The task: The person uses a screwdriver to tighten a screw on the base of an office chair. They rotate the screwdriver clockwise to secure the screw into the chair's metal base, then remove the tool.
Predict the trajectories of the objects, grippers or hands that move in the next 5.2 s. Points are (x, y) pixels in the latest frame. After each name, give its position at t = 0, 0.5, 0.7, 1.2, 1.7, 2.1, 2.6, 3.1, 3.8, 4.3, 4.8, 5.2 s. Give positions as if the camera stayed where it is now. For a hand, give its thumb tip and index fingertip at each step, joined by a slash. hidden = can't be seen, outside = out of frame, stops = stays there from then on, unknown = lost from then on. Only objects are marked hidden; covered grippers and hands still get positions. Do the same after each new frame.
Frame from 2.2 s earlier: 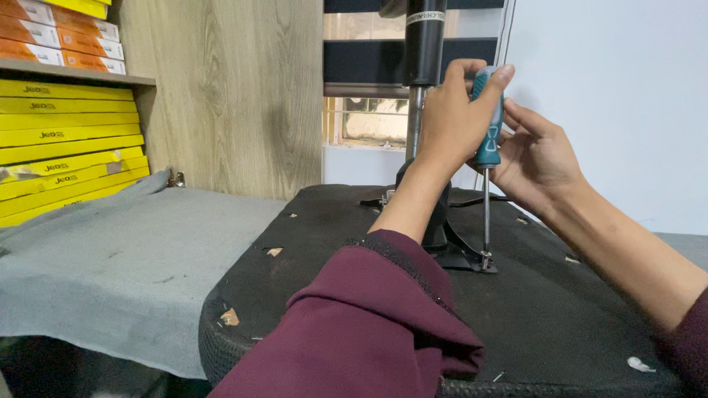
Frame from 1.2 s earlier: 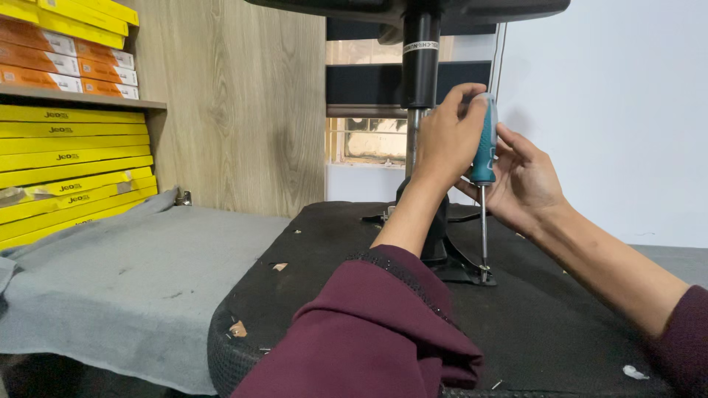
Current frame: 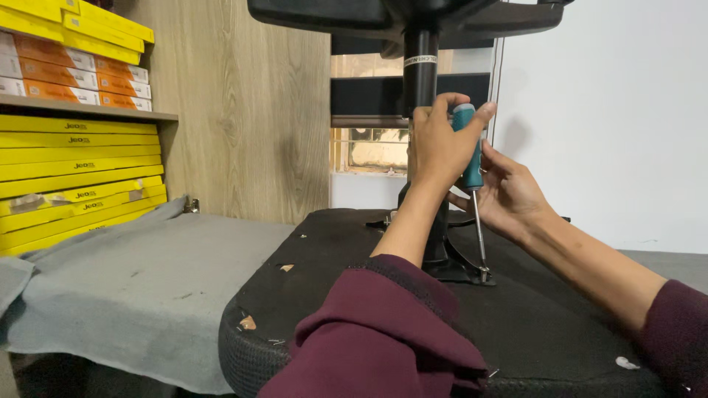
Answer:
left hand: (489, 107)/(461, 100) (485, 117)/(463, 103) (475, 121)/(474, 102) (483, 121)/(469, 102) (485, 116)/(466, 100) (481, 117)/(464, 104) (482, 120)/(464, 105) (487, 120)/(465, 103) (475, 115)/(458, 92) (473, 118)/(472, 100) (469, 114)/(470, 105) (465, 119)/(463, 98)

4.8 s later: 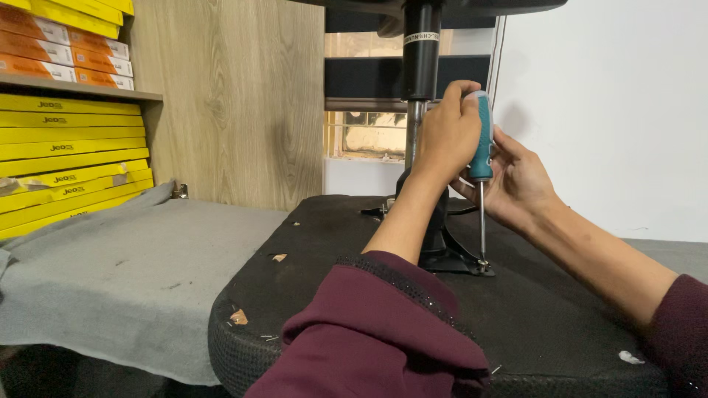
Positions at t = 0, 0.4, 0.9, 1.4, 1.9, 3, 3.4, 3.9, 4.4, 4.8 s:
left hand: (472, 98)/(473, 89) (468, 103)/(467, 81) (473, 102)/(467, 76) (482, 100)/(471, 72) (489, 95)/(480, 94) (499, 99)/(481, 91) (500, 92)/(478, 90) (489, 98)/(481, 86) (495, 93)/(483, 95) (479, 93)/(481, 87)

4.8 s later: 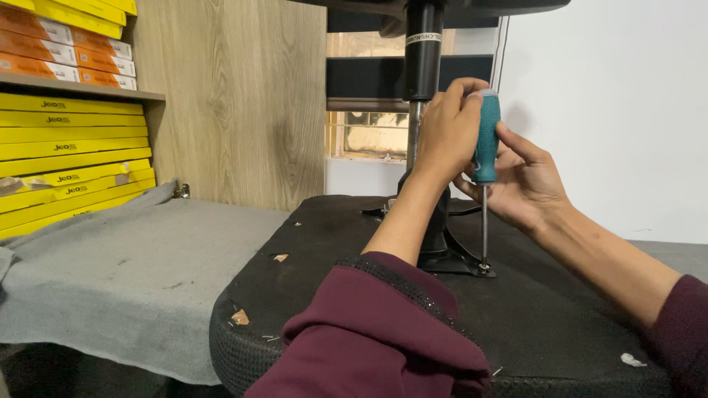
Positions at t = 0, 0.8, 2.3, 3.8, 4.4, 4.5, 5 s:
left hand: (480, 92)/(483, 86) (479, 90)/(482, 93) (485, 86)/(491, 83) (499, 94)/(493, 89) (500, 96)/(493, 85) (488, 100)/(489, 89) (494, 101)/(492, 85)
right hand: (497, 123)/(470, 134) (499, 128)/(466, 134) (514, 115)/(468, 137) (499, 124)/(469, 130) (504, 120)/(469, 130) (505, 110)/(470, 125) (497, 122)/(473, 123)

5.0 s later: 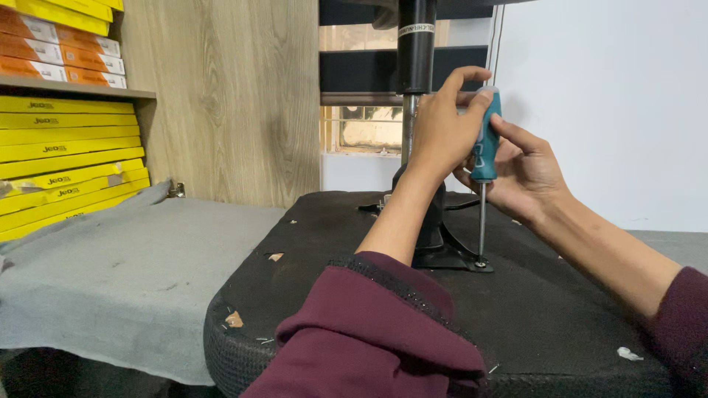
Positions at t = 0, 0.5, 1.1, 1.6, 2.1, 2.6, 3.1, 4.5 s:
left hand: (490, 93)/(487, 76) (484, 91)/(490, 78) (475, 87)/(480, 82) (482, 77)/(482, 82) (499, 89)/(479, 86) (486, 95)/(476, 86) (490, 92)/(483, 83) (490, 84)/(480, 90)
right hand: (493, 115)/(468, 116) (486, 116)/(465, 123) (505, 115)/(470, 125) (503, 108)/(467, 122) (494, 111)/(462, 116) (492, 115)/(462, 125) stops

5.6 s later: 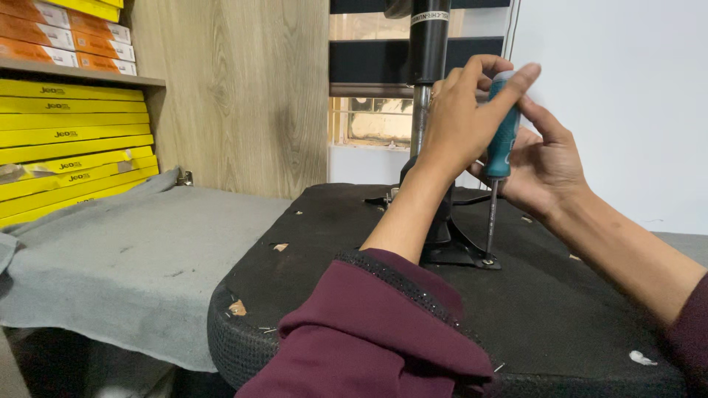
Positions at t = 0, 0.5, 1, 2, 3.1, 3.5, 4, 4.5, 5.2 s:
left hand: (528, 81)/(504, 72) (526, 73)/(506, 67) (506, 74)/(501, 73) (493, 73)/(498, 68) (497, 76)/(495, 72) (497, 67)/(495, 78) (480, 69)/(494, 70) (492, 67)/(499, 64) (504, 77)/(505, 63)
right hand: (522, 97)/(477, 100) (521, 104)/(480, 107) (510, 110)/(472, 118) (512, 102)/(472, 116) (508, 112)/(474, 117) (511, 102)/(469, 116) (508, 106)/(469, 118) (510, 100)/(467, 116) (508, 106)/(477, 107)

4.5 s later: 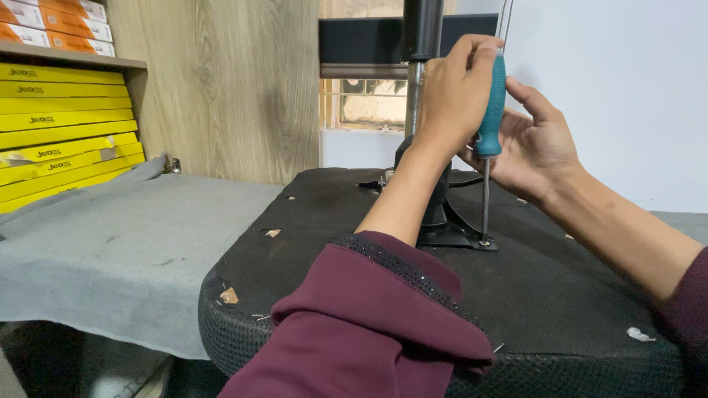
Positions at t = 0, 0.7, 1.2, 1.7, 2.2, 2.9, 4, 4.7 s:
left hand: (491, 41)/(497, 38) (504, 51)/(505, 37) (499, 46)/(505, 37) (509, 61)/(502, 46) (515, 58)/(492, 42) (514, 53)/(498, 38) (508, 54)/(506, 41) (485, 51)/(493, 44)
right hand: (509, 75)/(464, 94) (507, 82)/(475, 85) (516, 84)/(476, 97) (514, 78)/(471, 89) (508, 80)/(469, 92) (507, 89)/(477, 91) (501, 92)/(481, 87) (500, 90)/(469, 106)

